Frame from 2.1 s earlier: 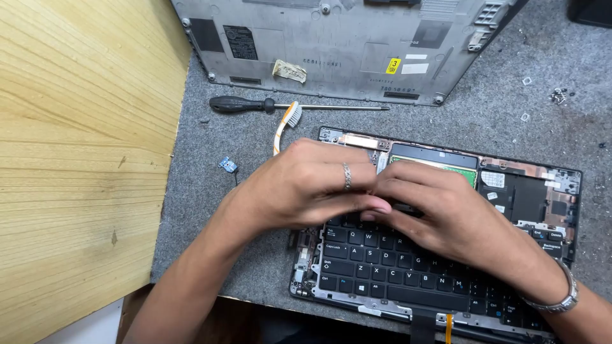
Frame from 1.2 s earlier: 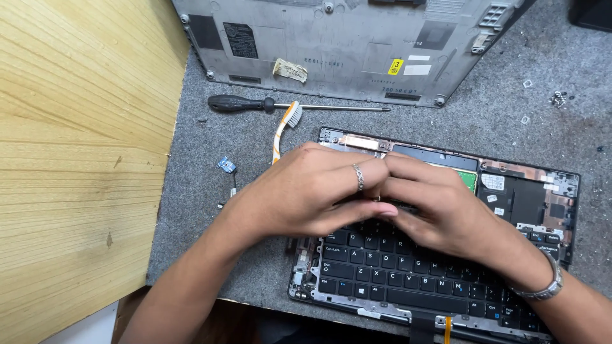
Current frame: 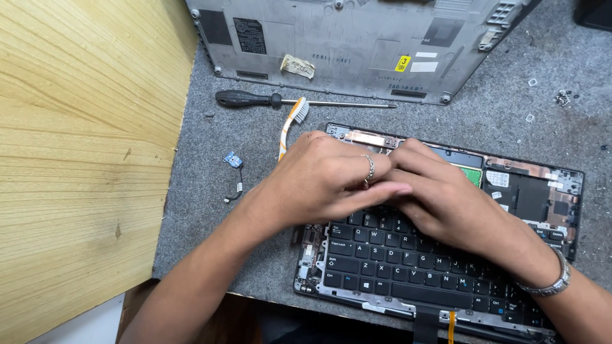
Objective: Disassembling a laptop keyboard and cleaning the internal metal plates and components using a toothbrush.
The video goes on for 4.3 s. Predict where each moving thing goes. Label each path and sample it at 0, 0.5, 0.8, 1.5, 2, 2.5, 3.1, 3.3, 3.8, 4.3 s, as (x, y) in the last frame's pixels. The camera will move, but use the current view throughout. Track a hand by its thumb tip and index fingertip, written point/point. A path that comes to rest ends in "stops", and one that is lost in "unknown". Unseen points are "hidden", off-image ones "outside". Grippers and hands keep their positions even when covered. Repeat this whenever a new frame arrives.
thin red pry tool: hidden hidden (360, 164) (362, 169) (352, 163) (372, 212) (388, 249) (388, 251) (387, 254) (390, 257)
left hand: (402, 189)/(359, 184) (398, 173)/(332, 175) (379, 160)/(320, 173) (374, 161)/(329, 175) (386, 163)/(361, 181) (378, 191)/(352, 174) (392, 297)/(405, 254) (392, 294)/(404, 259) (397, 293)/(403, 259) (399, 287)/(405, 264)
right hand: (389, 189)/(386, 186) (382, 194)/(385, 180) (572, 128)/(588, 119) outside (590, 143)/(600, 132) (474, 262)/(459, 206) (459, 257)/(446, 197) (460, 245)/(442, 194) (468, 242)/(450, 210) (474, 241)/(467, 209)

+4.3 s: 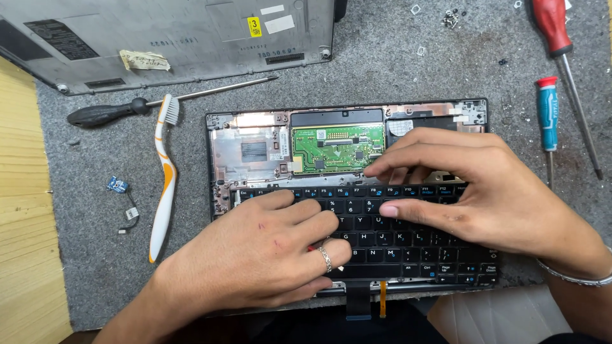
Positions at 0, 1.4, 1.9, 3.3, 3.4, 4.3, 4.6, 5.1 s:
black laptop keyboard: (367, 234) outside outside (343, 106) (342, 106) (337, 116) (343, 119) (418, 17)
thin red pry tool: (313, 249) (228, 166) (257, 179) (140, 140) (139, 140) (141, 147) (140, 147) (109, 125)
left hand: (330, 277)/(326, 253) (282, 162)/(287, 149) (315, 175)/(318, 158) (206, 117)/(194, 84) (206, 119)/(191, 87) (199, 117)/(194, 90) (200, 119)/(195, 93) (87, 75)/(113, 79)
right hand: (381, 214)/(370, 181) outside outside (515, 39)/(483, 28) (505, 42)/(480, 29) (499, 51)/(480, 35) (467, 75)/(485, 30) (605, 5)/outside

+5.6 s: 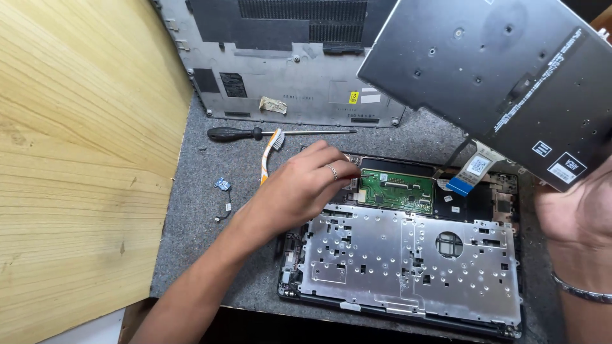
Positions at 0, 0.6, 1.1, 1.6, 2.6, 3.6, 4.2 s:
black laptop keyboard: (526, 86) (582, 65) (526, 80) (431, 150) (391, 221) (394, 229) (393, 232)
orange and white toothbrush: (264, 174) (264, 174) (264, 181) (241, 153) (367, 186) (491, 132) (518, 132)
thin red pry tool: (352, 176) (394, 144) (388, 142) stops
left hand: (348, 178)/(355, 170) (399, 146)/(398, 144) (273, 176)/(253, 177) (258, 143)/(263, 149) (384, 193)/(385, 189) (379, 214)/(374, 193) (395, 222)/(408, 216)
right hand: outside/(598, 94) outside outside/(601, 96) (544, 130)/(525, 108) (430, 194)/(427, 171) (493, 143)/(488, 155) (508, 146)/(521, 142)

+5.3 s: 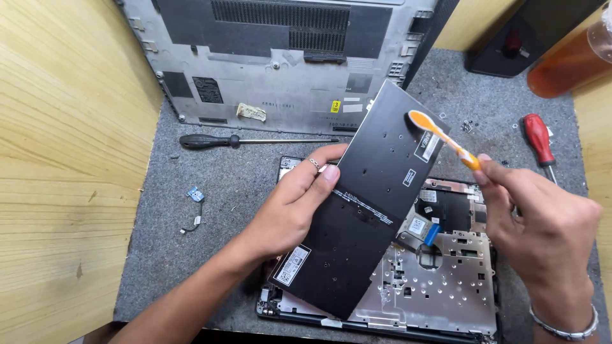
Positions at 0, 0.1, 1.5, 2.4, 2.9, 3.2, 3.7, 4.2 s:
orange and white toothbrush: (471, 161) (441, 181) (458, 172) (357, 272) (422, 199) (415, 214) (349, 300) (384, 290)
left hand: (332, 170)/(355, 154) (333, 171)/(355, 156) (342, 163)/(363, 155) (340, 164)/(354, 155) (343, 168)/(354, 158) (345, 165)/(354, 164) (343, 167)/(354, 168) (344, 170)/(355, 171)
right hand: (482, 171)/(483, 163) (452, 200)/(443, 193) (463, 179)/(475, 192) (384, 288)/(364, 267) (435, 207)/(432, 201) (430, 226)/(420, 208) (369, 316)/(354, 299) (398, 304)/(395, 294)

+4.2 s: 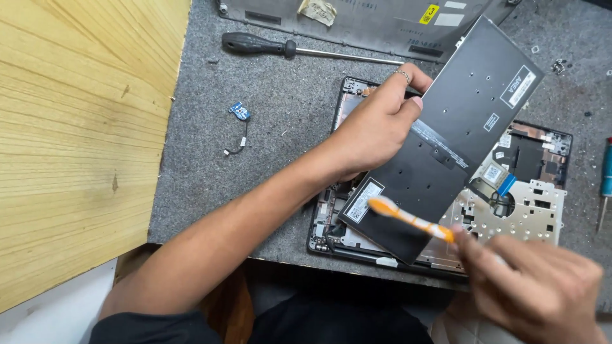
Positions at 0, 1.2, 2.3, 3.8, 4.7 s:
black laptop keyboard: (440, 143) (437, 145) (442, 147) (433, 157) (434, 155)
orange and white toothbrush: (444, 233) (453, 261) (450, 294) (505, 197) (522, 173)
right hand: (460, 249)/(456, 239) (472, 293)/(467, 273) (464, 301)/(456, 272) (517, 208)/(516, 187) (540, 187)/(530, 185)

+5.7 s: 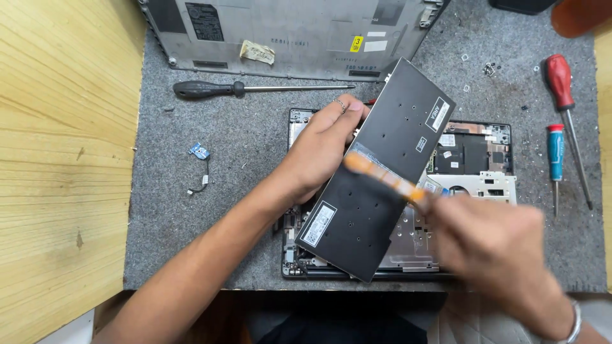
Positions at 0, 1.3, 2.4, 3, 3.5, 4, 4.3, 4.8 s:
black laptop keyboard: (377, 170) (387, 206) (379, 203) (379, 199) (380, 200) (380, 198) (377, 198) (375, 192)
orange and white toothbrush: (415, 194) (450, 187) (460, 210) (488, 209) (512, 212) (457, 255) (514, 218) (415, 287)
left hand: (358, 106)/(367, 123) (390, 172)/(409, 142) (379, 166)/(400, 145) (375, 165)/(397, 143) (372, 164)/(395, 141) (373, 164)/(396, 141) (371, 161)/(395, 140) (365, 156)/(390, 134)
right hand: (433, 202)/(447, 229) (457, 193)/(460, 189) (478, 220)/(470, 207) (492, 217)/(499, 197) (518, 218)/(518, 216) (466, 263)/(460, 253) (522, 227)/(522, 218) (435, 306)/(420, 280)

